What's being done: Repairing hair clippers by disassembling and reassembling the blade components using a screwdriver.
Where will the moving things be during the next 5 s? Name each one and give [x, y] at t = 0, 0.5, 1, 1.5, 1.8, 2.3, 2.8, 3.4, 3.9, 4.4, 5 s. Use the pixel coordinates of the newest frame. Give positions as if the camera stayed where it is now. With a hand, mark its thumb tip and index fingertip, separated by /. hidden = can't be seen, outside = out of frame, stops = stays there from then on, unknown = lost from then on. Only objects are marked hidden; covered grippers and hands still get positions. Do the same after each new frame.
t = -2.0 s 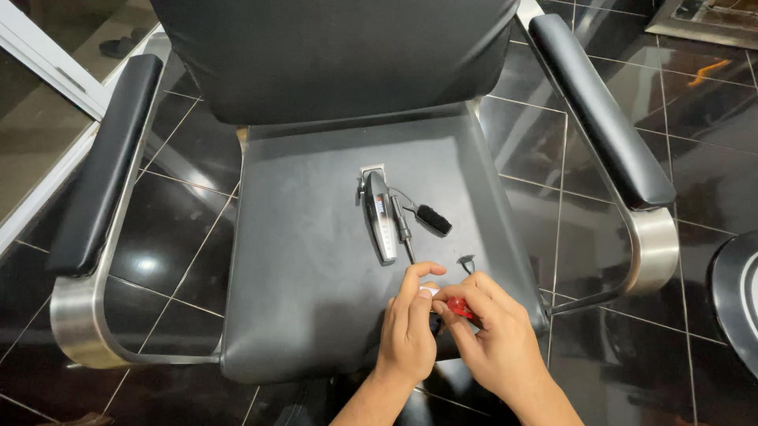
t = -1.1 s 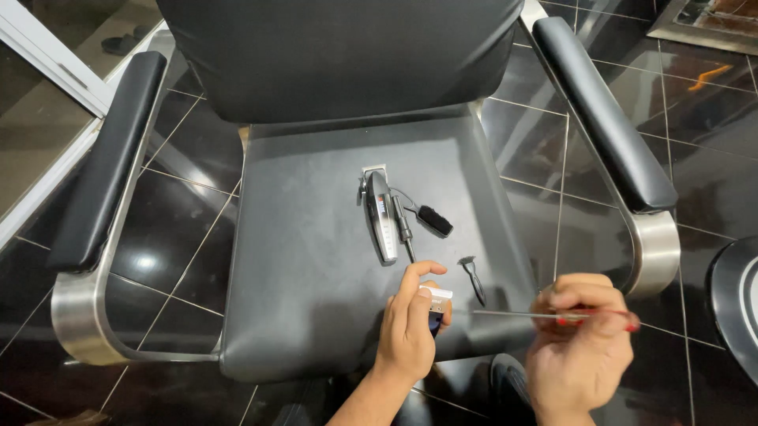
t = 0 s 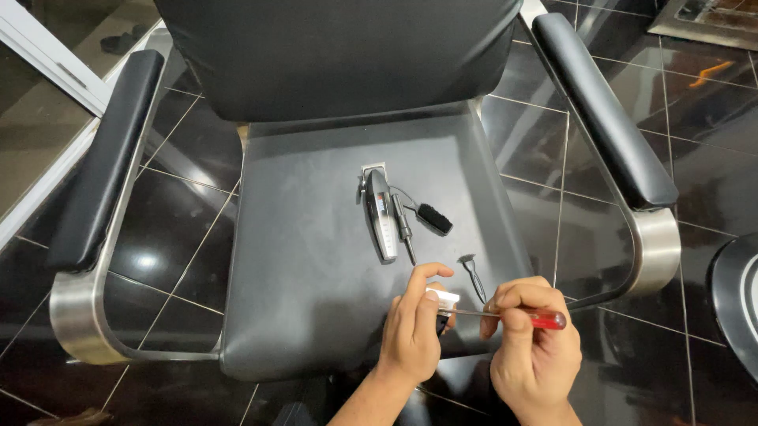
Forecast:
blue and silver hair trimmer: [443, 317] [451, 323] [459, 329] [458, 330] [460, 330] [460, 331] [459, 331] [459, 329] [454, 325] stops
left hand: [430, 290]/[450, 275] [440, 296]/[461, 284] [451, 301]/[471, 293] [448, 302]/[470, 292] [449, 301]/[472, 294] [450, 304]/[473, 296] [449, 304]/[472, 294] [449, 302]/[471, 293] [441, 298]/[465, 288] stops
right hand: [510, 306]/[503, 298] [508, 314]/[511, 270] [505, 305]/[507, 277] [503, 300]/[524, 276] [521, 305]/[520, 281] [500, 299]/[519, 281] [524, 304]/[526, 280] [500, 302]/[520, 282] [526, 303]/[528, 282] [523, 303]/[520, 277] [492, 307]/[512, 287]

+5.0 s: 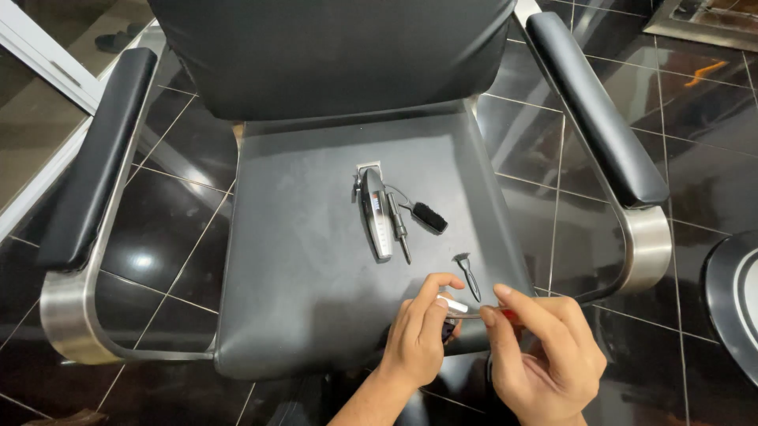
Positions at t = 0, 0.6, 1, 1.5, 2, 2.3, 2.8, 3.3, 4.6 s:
right hand: [488, 305]/[508, 285] [514, 305]/[512, 279] [500, 300]/[514, 284] [509, 304]/[517, 280] [507, 307]/[516, 282] [485, 304]/[513, 284] [492, 303]/[514, 290] [511, 301]/[516, 275] [496, 298]/[514, 286]

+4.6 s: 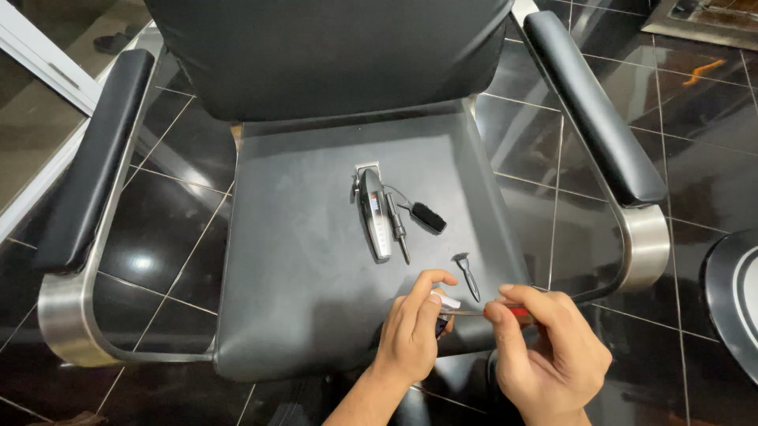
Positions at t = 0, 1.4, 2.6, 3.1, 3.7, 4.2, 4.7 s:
red-handled screwdriver: [486, 312] [506, 317] [491, 308] stops
right hand: [493, 298]/[511, 286] [536, 309]/[547, 287] [510, 298]/[522, 280] [509, 296]/[519, 276] [504, 294]/[514, 279] [502, 295]/[520, 281] [503, 294]/[521, 282]

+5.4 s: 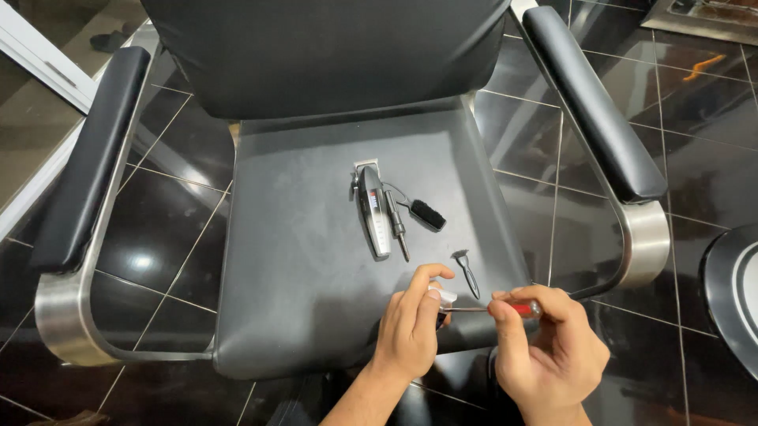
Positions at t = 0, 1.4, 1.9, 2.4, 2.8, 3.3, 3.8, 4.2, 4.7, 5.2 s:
right hand: [500, 297]/[521, 287] [499, 294]/[527, 291] [518, 305]/[527, 267] [501, 296]/[521, 281] [503, 290]/[523, 279] stops

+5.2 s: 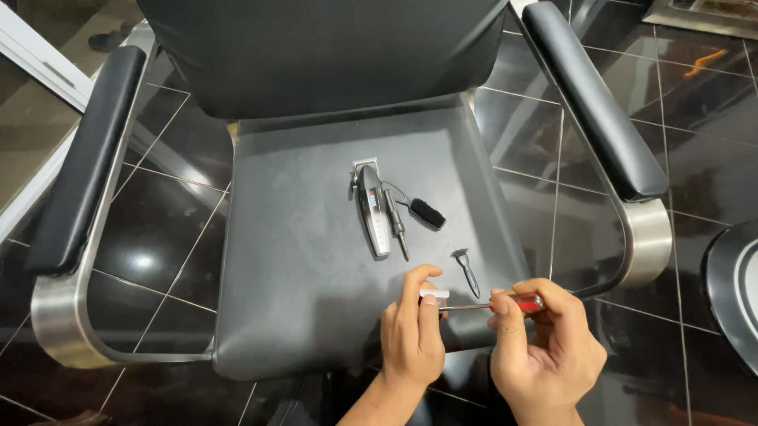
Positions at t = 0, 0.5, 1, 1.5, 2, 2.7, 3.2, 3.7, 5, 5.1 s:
red-handled screwdriver: [490, 305] [510, 321] [503, 322] [487, 323] [484, 318] [487, 312] [489, 315] [486, 308] stops
left hand: [427, 292]/[439, 271] [428, 292]/[458, 278] [421, 293]/[458, 279] [422, 292]/[458, 279] [422, 294]/[452, 275] [421, 291]/[447, 272] [425, 291]/[447, 268] [423, 290]/[447, 270] [422, 287]/[444, 263] [421, 288]/[444, 263]
right hand: [504, 288]/[522, 282] [539, 313]/[555, 301] [524, 316]/[547, 300] [506, 327]/[527, 298] [492, 313]/[522, 295] [518, 314]/[525, 277] [494, 305]/[524, 297] [504, 303]/[512, 281] [506, 312]/[505, 276] [496, 305]/[512, 267]

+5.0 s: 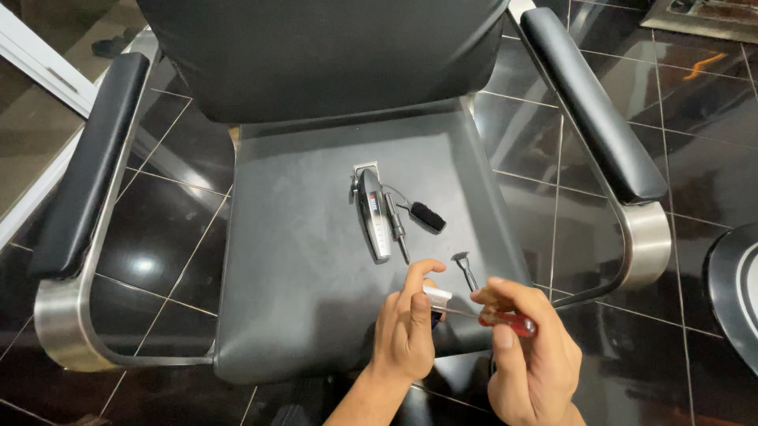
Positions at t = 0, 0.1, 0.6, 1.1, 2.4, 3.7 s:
blue and silver hair trimmer: [437, 312] [437, 313] [435, 311] [432, 311] [446, 320] [445, 342]
left hand: [419, 291]/[441, 267] [418, 293]/[441, 267] [422, 299]/[436, 264] [423, 314]/[431, 263] [455, 299]/[440, 244] [450, 306]/[456, 271]
right hand: [502, 316]/[501, 280] [492, 309]/[508, 271] [485, 304]/[503, 288] [487, 310]/[505, 293] [459, 343]/[425, 305] [459, 369]/[429, 342]

